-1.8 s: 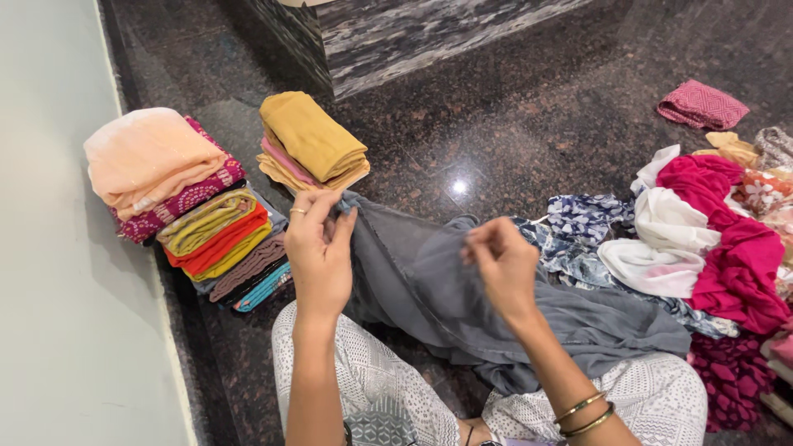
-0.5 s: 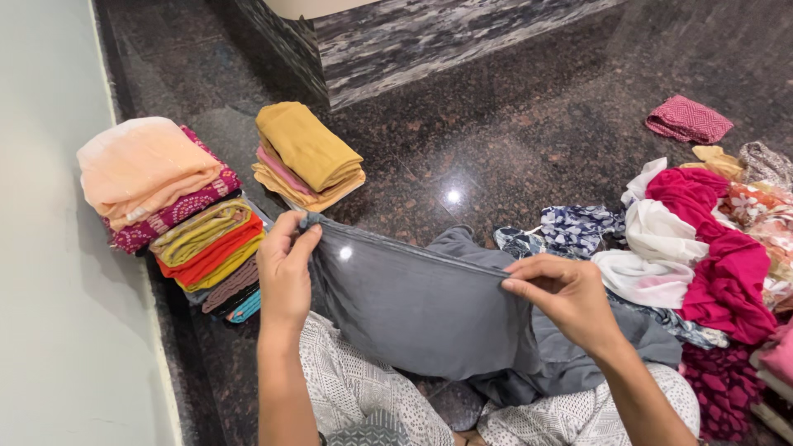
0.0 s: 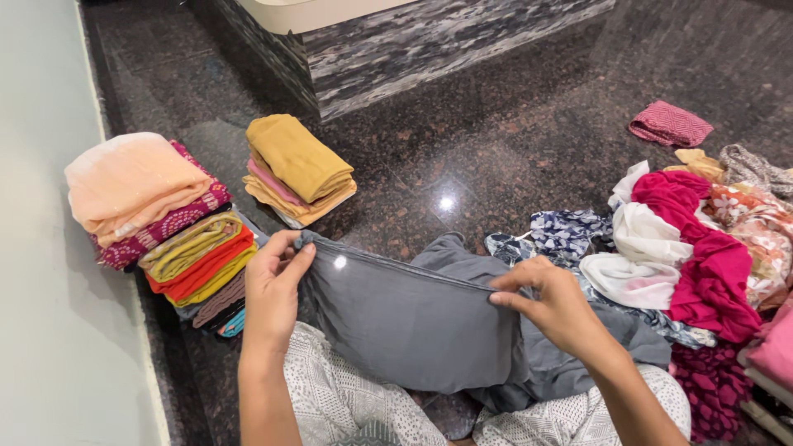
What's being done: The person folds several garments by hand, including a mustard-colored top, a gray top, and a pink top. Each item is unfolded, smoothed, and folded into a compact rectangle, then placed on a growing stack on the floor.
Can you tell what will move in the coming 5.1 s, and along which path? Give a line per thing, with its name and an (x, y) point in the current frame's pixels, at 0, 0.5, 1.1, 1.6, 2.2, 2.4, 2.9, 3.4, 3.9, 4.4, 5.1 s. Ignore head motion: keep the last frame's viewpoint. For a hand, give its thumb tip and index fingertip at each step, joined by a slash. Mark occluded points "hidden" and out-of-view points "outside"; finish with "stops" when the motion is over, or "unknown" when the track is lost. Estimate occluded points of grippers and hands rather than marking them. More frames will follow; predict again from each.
gray sheer scarf: (452, 328) (457, 334) (478, 344) (477, 330) (466, 324) (465, 322) (462, 329) (463, 331) (457, 335) (464, 353) (420, 335)
left hand: (309, 247)/(313, 246) (323, 238)/(343, 240) (433, 305)/(415, 292) (382, 293)/(360, 293) (364, 290)/(343, 294) (364, 290)/(344, 292) (346, 283)/(330, 283) (347, 288)/(331, 290) (334, 281)/(312, 290) (436, 299)/(441, 288) (262, 233)/(254, 236)
right hand: (498, 302)/(498, 290) (447, 295)/(453, 300) (466, 315)/(450, 314) (493, 363)/(483, 358) (475, 378)/(478, 367) (477, 385)/(475, 371) (508, 351)/(506, 344) (534, 329)/(537, 325) (513, 348)/(512, 355) (454, 302)/(457, 311) (517, 389)/(519, 368)

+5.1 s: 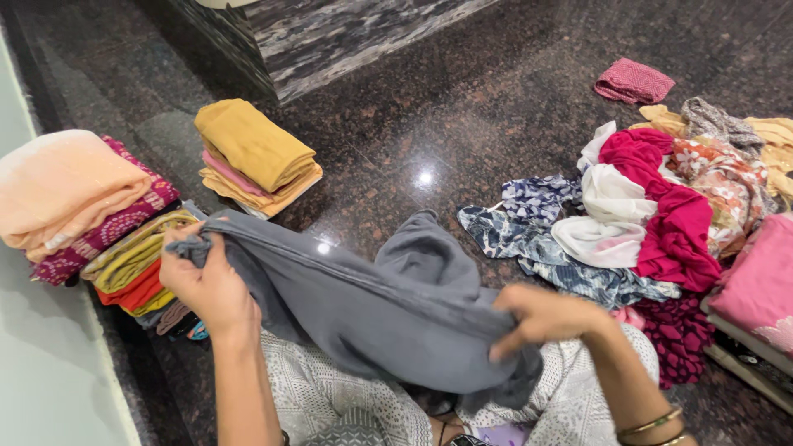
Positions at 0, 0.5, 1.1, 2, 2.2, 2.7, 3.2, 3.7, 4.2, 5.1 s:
gray sheer scarf: (396, 316) (460, 319) (430, 322) (426, 323) (429, 323) (427, 323) (424, 317) (423, 322) (440, 335) (435, 325)
left hand: (220, 226)/(211, 230) (357, 256)/(348, 259) (362, 266)/(348, 277) (348, 264)/(335, 275) (346, 265)/(334, 275) (344, 262)/(334, 273) (311, 260)/(302, 271) (301, 260)/(294, 264) (435, 286)/(437, 275) (376, 257)/(364, 271)
right hand: (498, 358)/(499, 338) (598, 291)/(588, 268) (442, 311)/(453, 284) (459, 297)/(462, 283) (467, 288)/(465, 278) (455, 319)/(457, 307) (500, 279)/(504, 274) (509, 291)/(504, 300) (453, 288)/(451, 295) (511, 290)/(503, 284)

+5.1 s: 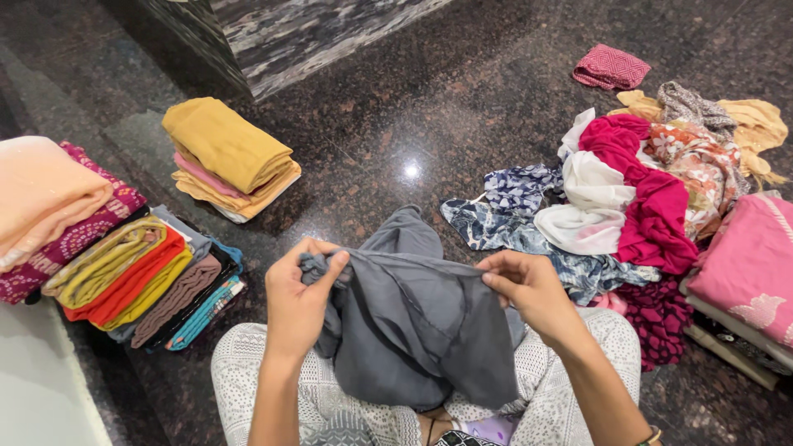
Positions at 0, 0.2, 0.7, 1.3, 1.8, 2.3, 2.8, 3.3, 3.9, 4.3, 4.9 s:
gray sheer scarf: (409, 320) (407, 323) (382, 293) outside outside (474, 38) (540, 230) (482, 339) (438, 371) (419, 352) (391, 346)
left hand: (344, 254)/(333, 270) (351, 252)/(337, 271) (231, 190)/(230, 203) outside outside outside (510, 77)/(497, 61) (493, 198)/(495, 210) (495, 300)/(494, 298) (456, 247)/(461, 244) (330, 247)/(337, 236)
right hand: (484, 279)/(476, 273) (460, 294)/(472, 271) (529, 241)/(522, 212) outside outside outside (763, 197)/(764, 192) (618, 270)/(629, 265) (497, 306)/(506, 280) (477, 352)/(486, 327) (468, 380)/(459, 348)

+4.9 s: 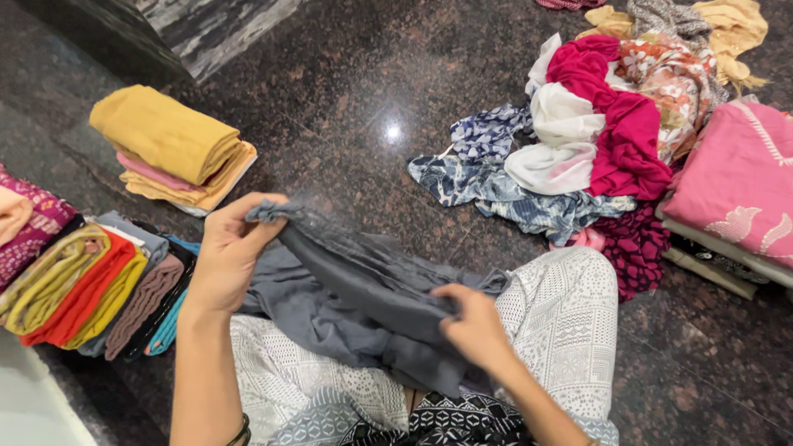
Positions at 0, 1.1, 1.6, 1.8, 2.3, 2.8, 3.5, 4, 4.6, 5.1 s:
gray sheer scarf: (365, 304) (299, 99) outside outside outside outside outside (387, 213) (419, 332) (392, 357)
left hand: (282, 217)/(288, 205) outside unknown
right hand: (448, 324)/(439, 296) outside unknown

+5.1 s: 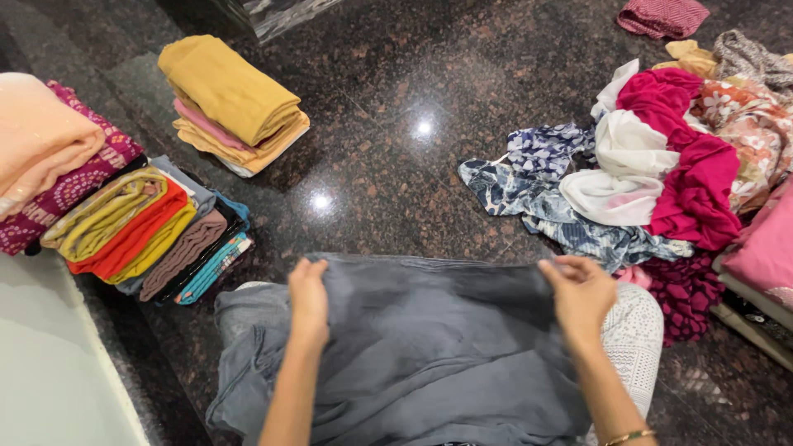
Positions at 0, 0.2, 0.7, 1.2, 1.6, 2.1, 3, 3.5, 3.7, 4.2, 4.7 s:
gray sheer scarf: (415, 359) (413, 365) (420, 370) (415, 373) (406, 359) (369, 25) outside outside outside outside outside
left hand: (322, 262)/(326, 264) (366, 284)/(369, 282) (416, 315)/(419, 314) (412, 315)/(407, 316) (394, 313)/(392, 308) outside unknown
right hand: (544, 266)/(557, 263) (491, 286)/(503, 277) (429, 316)/(441, 302) (438, 273)/(437, 262) (412, 276)/(415, 265) outside unknown

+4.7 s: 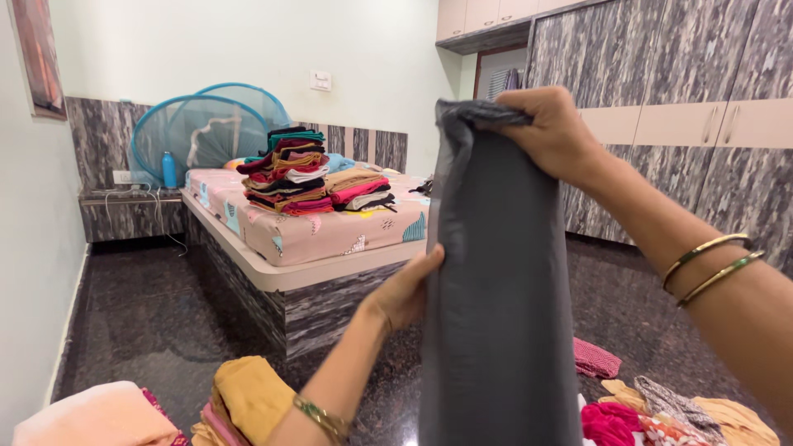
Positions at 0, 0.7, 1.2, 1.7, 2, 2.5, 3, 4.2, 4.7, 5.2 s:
gray sheer scarf: (499, 291) (501, 297) (505, 301) (512, 321) (513, 379) outside outside outside (443, 444) (435, 433)
left hand: (440, 245)/(467, 251) (437, 338)/(420, 302) (461, 329)/(474, 328) (452, 344)/(451, 325) (399, 442)/(422, 421) (423, 352)/(429, 357) (395, 347)/(395, 352) (397, 368)/(389, 330) (376, 334)/(390, 327) (366, 353)/(371, 343)
right hand: (488, 122)/(482, 124) (504, 115)/(508, 118) (499, 117)/(505, 113) (516, 123)/(537, 123) (599, 255)/(586, 260) (602, 369)/(533, 360) (530, 360)/(520, 369) (538, 354)/(533, 358) (534, 323)/(533, 302) (478, 360)/(487, 347)

